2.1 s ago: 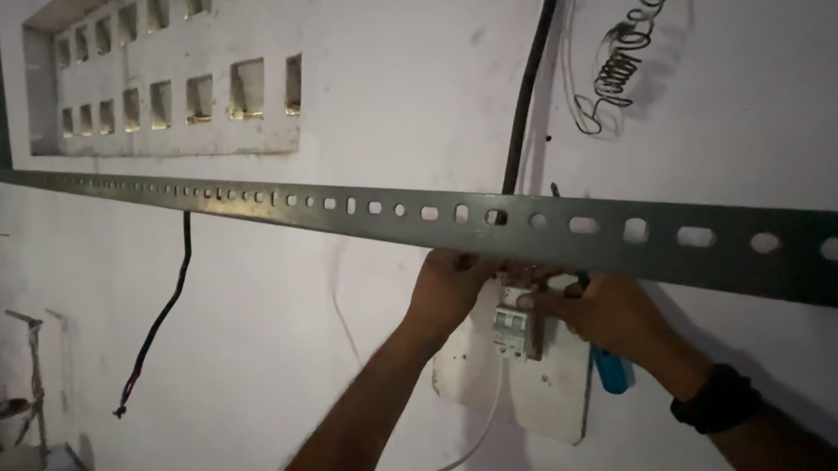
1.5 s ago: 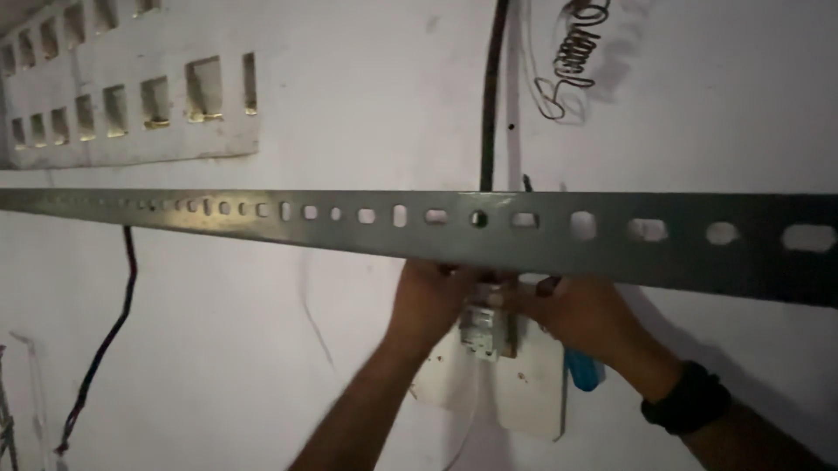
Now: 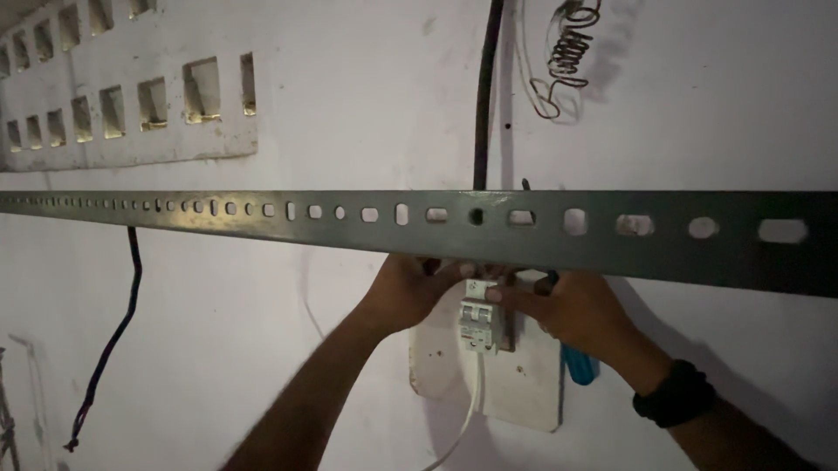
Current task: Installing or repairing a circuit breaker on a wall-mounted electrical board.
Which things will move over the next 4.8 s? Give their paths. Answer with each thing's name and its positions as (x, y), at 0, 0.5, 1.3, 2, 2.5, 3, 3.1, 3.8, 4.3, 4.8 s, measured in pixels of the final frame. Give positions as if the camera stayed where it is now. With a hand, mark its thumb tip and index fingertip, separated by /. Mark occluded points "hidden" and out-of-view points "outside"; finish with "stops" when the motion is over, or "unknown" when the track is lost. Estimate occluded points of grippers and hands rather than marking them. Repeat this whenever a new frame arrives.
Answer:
blue screwdriver: (559, 298) (563, 293) (561, 292) (570, 293) (561, 297) (551, 389) (511, 433) (361, 441) (376, 409) (399, 361)
left hand: (470, 268)/(465, 258) (483, 283)/(481, 259) (458, 267)/(458, 258) (487, 258)/(480, 254) (480, 254)/(479, 244) (487, 445)/(496, 441) outside outside (372, 438)/(340, 451) (396, 384)/(366, 388)
right hand: (489, 298)/(512, 290) (495, 301)/(511, 279) (500, 296)/(506, 263) (501, 289)/(508, 259) (497, 297)/(508, 266) (525, 342)/(509, 383) (500, 367)/(485, 412) (500, 242)/(500, 222) (479, 274)/(481, 226) (479, 278)/(481, 246)

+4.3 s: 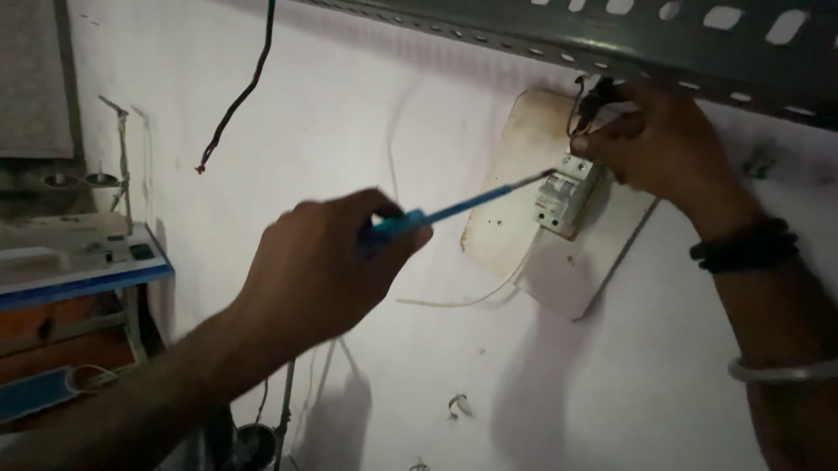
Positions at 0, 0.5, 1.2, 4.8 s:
blue screwdriver: (439, 216) (472, 186) (505, 167) hidden
left hand: (430, 234)/(395, 242) (464, 202)/(431, 202) (507, 172)/(454, 180) (476, 158)/(466, 156)
right hand: (576, 146)/(600, 95) (574, 150)/(588, 121) (579, 150)/(593, 127) unknown

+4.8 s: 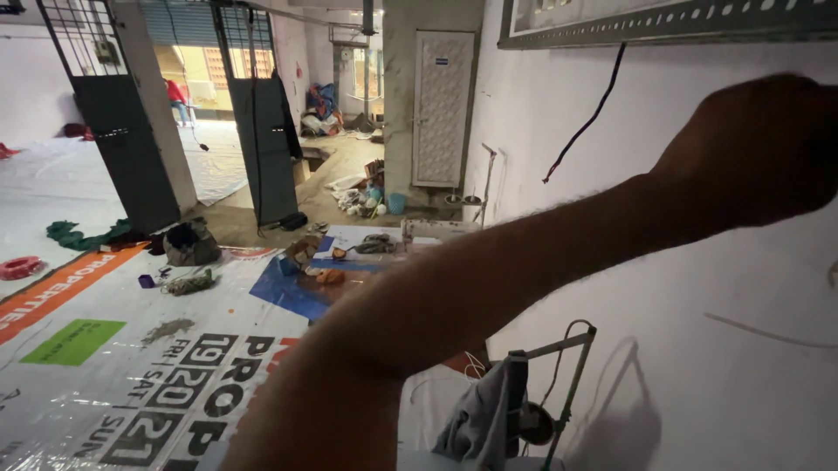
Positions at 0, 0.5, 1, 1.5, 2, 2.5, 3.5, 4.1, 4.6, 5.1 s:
left hand: (822, 150)/(806, 149) outside outside/(832, 147) outside/(791, 158) outside/(809, 151) outside outside/(812, 170) outside/(823, 152) outside outside/(811, 134)

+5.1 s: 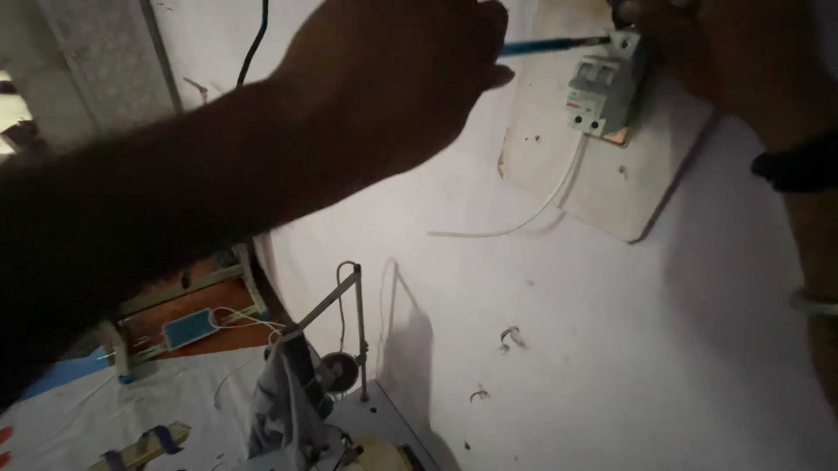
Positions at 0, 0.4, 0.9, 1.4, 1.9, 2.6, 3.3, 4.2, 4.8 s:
blue screwdriver: (517, 48) (535, 64) (555, 66) (523, 56) hidden hidden hidden (534, 61) (547, 58)
left hand: (498, 71)/(431, 35) (486, 93)/(449, 98) (466, 120)/(458, 134) (460, 150)/(462, 149) (442, 124)/(441, 133) (460, 130)/(453, 135) (453, 122)/(450, 122) (467, 118)/(451, 97) (470, 97)/(466, 31)
right hand: (628, 22)/(646, 12) (635, 19)/outside (612, 48)/(661, 12) (600, 12)/outside (627, 35)/outside (612, 34)/(632, 10) (626, 16)/(639, 1) (512, 97)/(488, 67) (554, 40)/(526, 33)

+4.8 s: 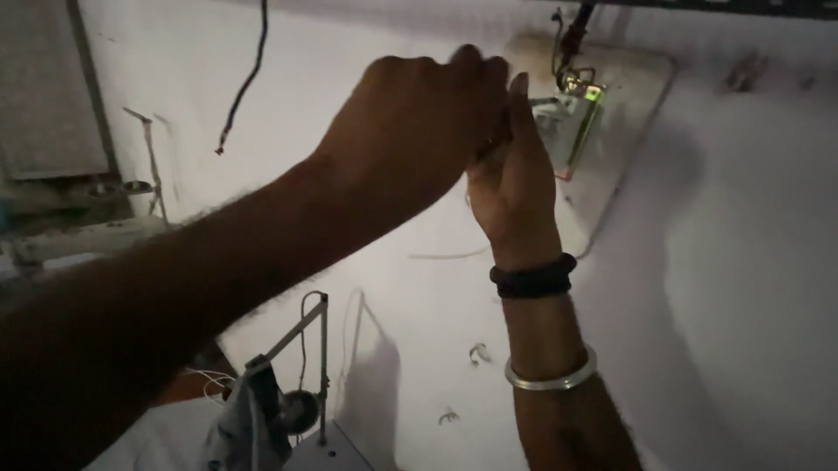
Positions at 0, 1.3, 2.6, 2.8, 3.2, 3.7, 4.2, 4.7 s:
blue screwdriver: (530, 103) (514, 109) (498, 111) (495, 109) (500, 104) (498, 101) (496, 110) (494, 111)
left hand: (474, 130)/(473, 82) (478, 136)/(474, 85) (481, 142)/(441, 138) (476, 142)/(440, 136) (453, 152)/(445, 147) (478, 143)/(443, 145) (480, 157)/(446, 160) (480, 155)/(443, 156)
right hand: (533, 90)/(513, 85) (552, 95)/(527, 96) (570, 89)/(584, 66) (564, 87)/(573, 67) (567, 73)/(571, 67) (570, 70)/(569, 67) (573, 75)/(572, 72) (571, 81)/(574, 76)

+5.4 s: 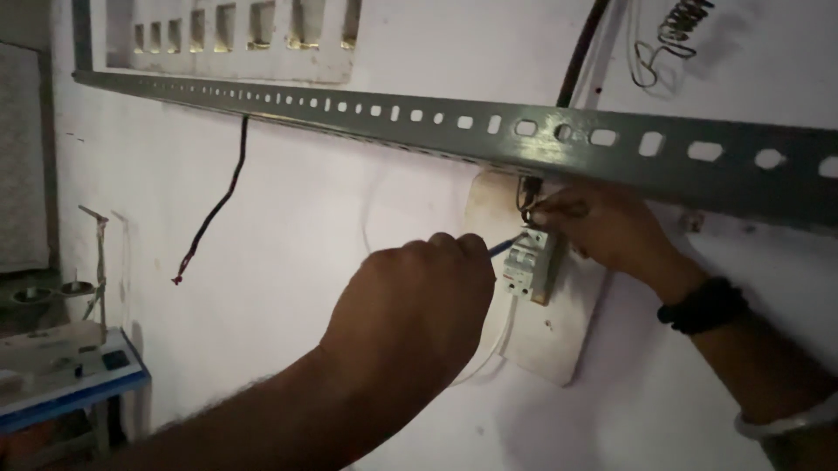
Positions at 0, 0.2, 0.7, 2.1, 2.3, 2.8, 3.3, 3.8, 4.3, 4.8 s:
blue screwdriver: (495, 250) (496, 249) (493, 246) (496, 243) (497, 240) (503, 244) (516, 238) (492, 246) (501, 255) (488, 242)
left hand: (444, 304)/(437, 294) (446, 300)/(439, 291) (479, 276)/(446, 283) (499, 259)/(444, 264) (484, 258)/(442, 261) (492, 246)/(436, 268) (484, 258)/(464, 245) (491, 269)/(435, 275) (493, 275)/(450, 271) (473, 270)/(422, 272)

